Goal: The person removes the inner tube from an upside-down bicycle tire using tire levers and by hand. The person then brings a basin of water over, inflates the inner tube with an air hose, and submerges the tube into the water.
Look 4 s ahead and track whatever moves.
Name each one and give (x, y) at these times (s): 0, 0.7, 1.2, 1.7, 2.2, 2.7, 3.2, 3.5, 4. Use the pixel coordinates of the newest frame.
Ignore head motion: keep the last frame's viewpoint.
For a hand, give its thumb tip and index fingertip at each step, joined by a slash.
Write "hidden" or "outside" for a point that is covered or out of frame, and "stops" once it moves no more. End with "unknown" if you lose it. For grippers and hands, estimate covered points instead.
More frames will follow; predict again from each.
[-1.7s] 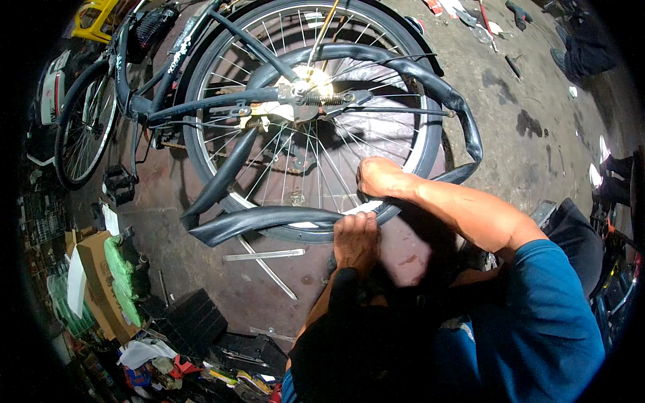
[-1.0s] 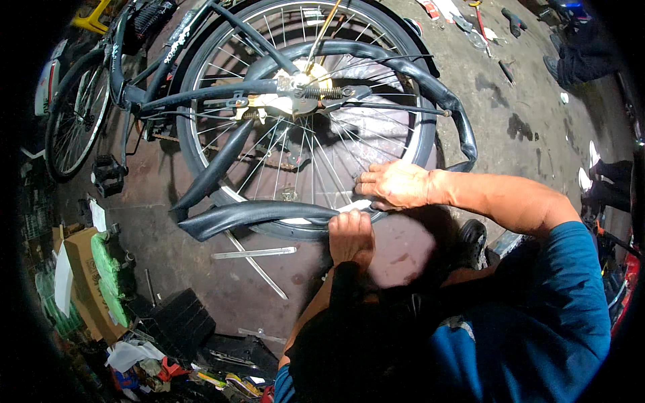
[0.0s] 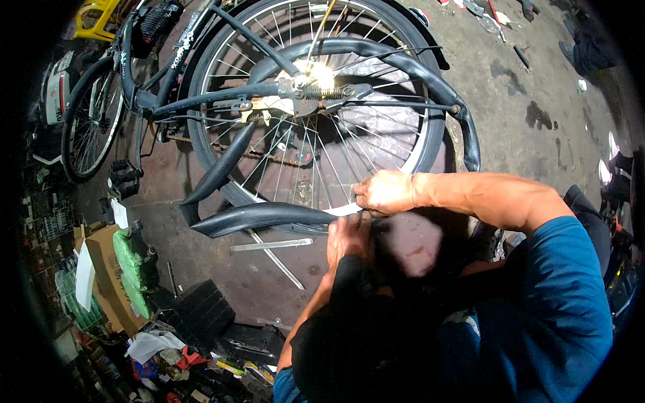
black rubber inner tube: (405, 62) (417, 63) (405, 57) (366, 48) (365, 46) (327, 46) (360, 46) (401, 55) (413, 58)
left hand: (369, 237)/(365, 215) (379, 237)/(373, 217) (365, 236)/(367, 216) (295, 236)/(302, 217) (309, 277)/(303, 276) (252, 204)/(236, 198) (254, 180)/(235, 172) (252, 166)/(237, 158) (231, 167)/(223, 163)
right hand: (373, 211)/(372, 201) (374, 208)/(373, 195) (397, 188)/(391, 172) (428, 246)/(407, 232) (418, 70)/(418, 55) (443, 84)/(439, 72) (471, 103)/(467, 106) (459, 131)/(463, 124) (442, 131)/(448, 119)

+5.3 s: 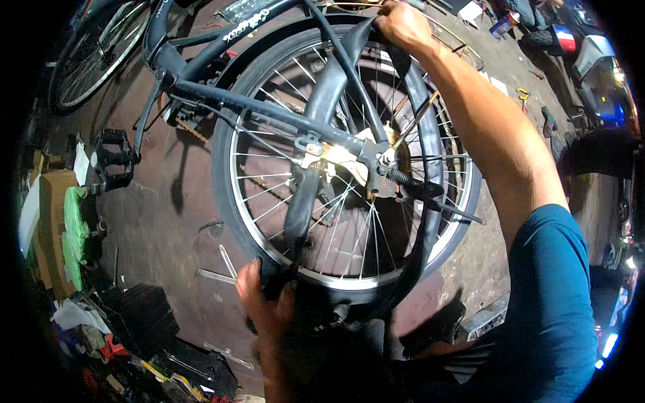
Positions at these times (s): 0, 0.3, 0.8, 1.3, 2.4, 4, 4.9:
black rubber inner tube: (415, 91) (428, 113) (450, 138) (461, 166) hidden hidden hidden
left hand: (289, 283)/(258, 263) (270, 289)/(258, 281) (259, 288)/(253, 290) (173, 355)/(135, 352) unknown
right hand: (378, 17)/(383, 16) (394, 62)/(403, 43) (399, 61)/(403, 38) (464, 194)/(474, 182) (578, 349)/(580, 333) (518, 395)/(503, 397) (536, 349)/(533, 348)

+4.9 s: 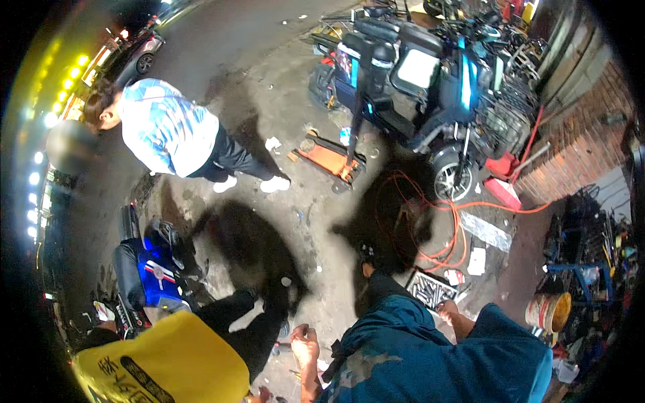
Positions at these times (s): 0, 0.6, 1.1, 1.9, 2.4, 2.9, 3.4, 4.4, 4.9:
left hand: (311, 331)/(307, 327) (251, 266)/(253, 268) (206, 194)/(206, 194) (198, 136)/(198, 137) (200, 101)/(200, 103) (204, 93)/(204, 96) (191, 102)/(192, 105) (154, 133)/(155, 137) (136, 172)/(137, 177)
right hand: (439, 306)/(439, 310) (373, 188)/(376, 192) (329, 205)/(332, 213) (277, 112)/(282, 117) (280, 105)/(280, 110) (286, 58)/(288, 60) (229, 62)/(232, 62) (171, 111)/(174, 112) (153, 140)/(154, 138)

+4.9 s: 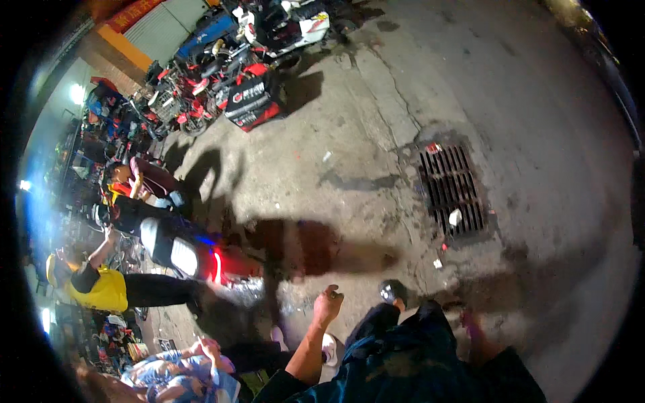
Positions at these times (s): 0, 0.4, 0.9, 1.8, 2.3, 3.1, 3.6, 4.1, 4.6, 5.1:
round metal basin: hidden (276, 66) (276, 66) (276, 66) (276, 66) (279, 73) (283, 68) (279, 45) (279, 30) (287, 30)
left hand: (342, 296)/(335, 289) (331, 211)/(327, 212) (317, 181)/(315, 182) (323, 110)/(324, 114) (285, 68)/(284, 72) (280, 91)/(283, 93) (282, 86)/(283, 88) (289, 66)/(293, 66) (307, 44)/(308, 44) (330, 31)/(329, 39)
right hand: (466, 307)/(465, 312) (464, 230)/(465, 234) (382, 67)/(388, 70) (344, 20)/(347, 22) (305, 43)/(308, 44) (289, 65)/(293, 67) (292, 62)/(298, 63) (287, 41)/(291, 44) (267, 37)/(269, 39) (257, 53)/(261, 55)

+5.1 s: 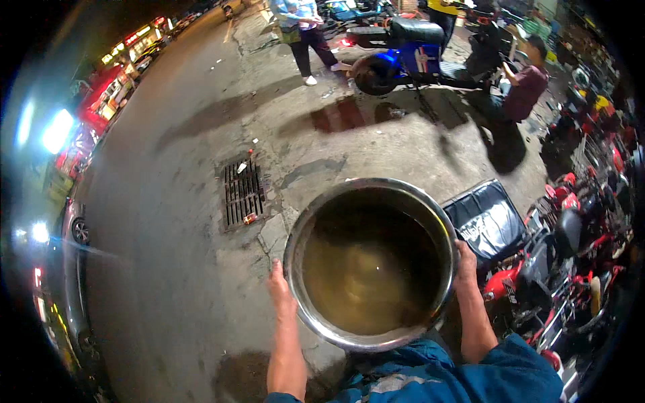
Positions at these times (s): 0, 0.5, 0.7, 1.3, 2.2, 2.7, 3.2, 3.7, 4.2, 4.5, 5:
round metal basin: (370, 265) (303, 176) (289, 151) (277, 80) (302, 31) (321, 17) (347, 6) outside outside outside outside
left hand: (275, 261)/(288, 260) (221, 217)/(238, 220) (215, 195)/(228, 201) (218, 116)/(230, 123) (259, 45)/(265, 52) (288, 23)/(291, 29) (326, 7)/(327, 11) outside/(368, 2) outside/(397, 0) outside/(413, 1) outside
right hand: (458, 241)/(450, 243) (366, 150)/(362, 158) (345, 130)/(345, 140) (319, 74)/(320, 83) (331, 34)/(331, 40) (346, 23)/(346, 26) (370, 14)/(370, 19) (400, 10)/(399, 13) (426, 6)/(425, 9) (441, 5)/(440, 8) (460, 6)/(459, 8)

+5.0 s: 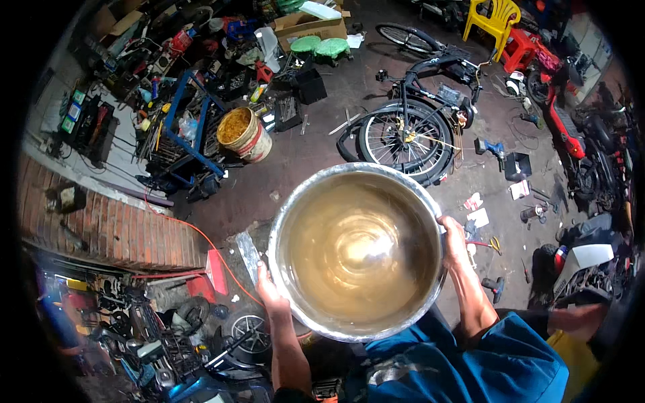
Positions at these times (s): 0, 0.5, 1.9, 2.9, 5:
round metal basin: (357, 252) (337, 175) (323, 152) (327, 192) (341, 176)
orange air hose: (224, 262) (224, 262) (224, 262) (224, 262) (299, 324)
left hand: (259, 264)/(273, 257) (241, 155)/(258, 156) (301, 80)/(306, 89) (318, 137)/(319, 143) (385, 107)/(391, 103)
right hand: (443, 220)/(436, 223) (411, 125)/(408, 133) (348, 179)/(345, 181) (341, 227)/(341, 229) (313, 287)/(312, 298)

